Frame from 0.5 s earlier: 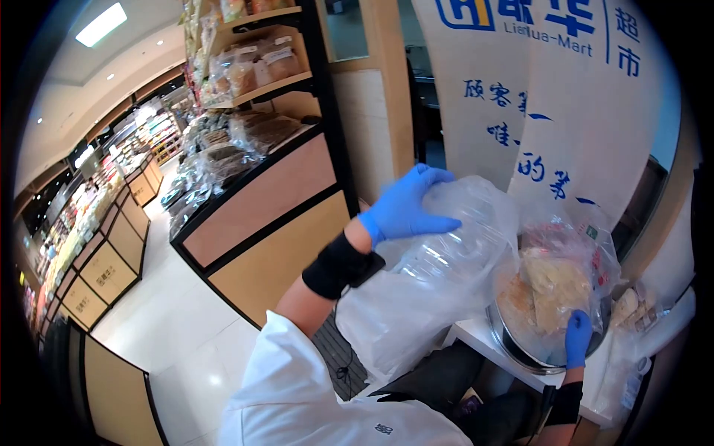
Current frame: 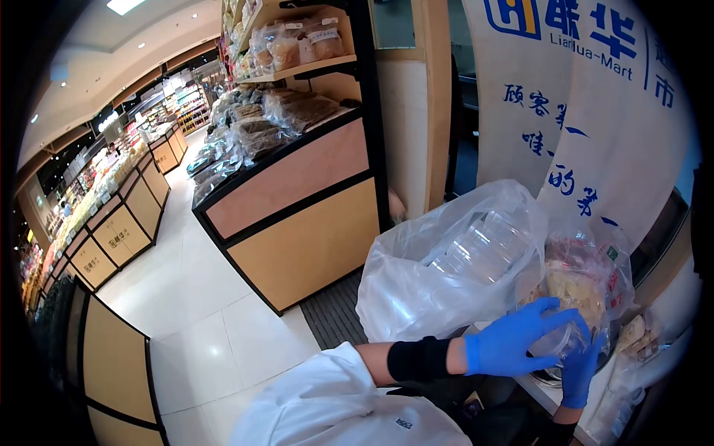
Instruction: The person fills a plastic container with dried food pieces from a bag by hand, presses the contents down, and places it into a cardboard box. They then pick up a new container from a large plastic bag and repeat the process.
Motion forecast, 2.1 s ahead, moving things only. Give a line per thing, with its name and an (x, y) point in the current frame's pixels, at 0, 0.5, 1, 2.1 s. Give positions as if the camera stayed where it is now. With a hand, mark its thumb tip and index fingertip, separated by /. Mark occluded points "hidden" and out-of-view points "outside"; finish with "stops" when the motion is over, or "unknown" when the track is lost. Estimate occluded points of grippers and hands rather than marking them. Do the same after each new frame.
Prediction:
clear plastic container: (557, 338) (586, 331) (623, 340) (577, 296)
left hand: (552, 356)/(572, 302) (554, 305)/(550, 284) (563, 298)/(565, 300) (563, 285)/(560, 273)
right hand: (587, 333)/(578, 317) (587, 338)/(600, 315) (604, 359)/(641, 333) (571, 338)/(582, 325)

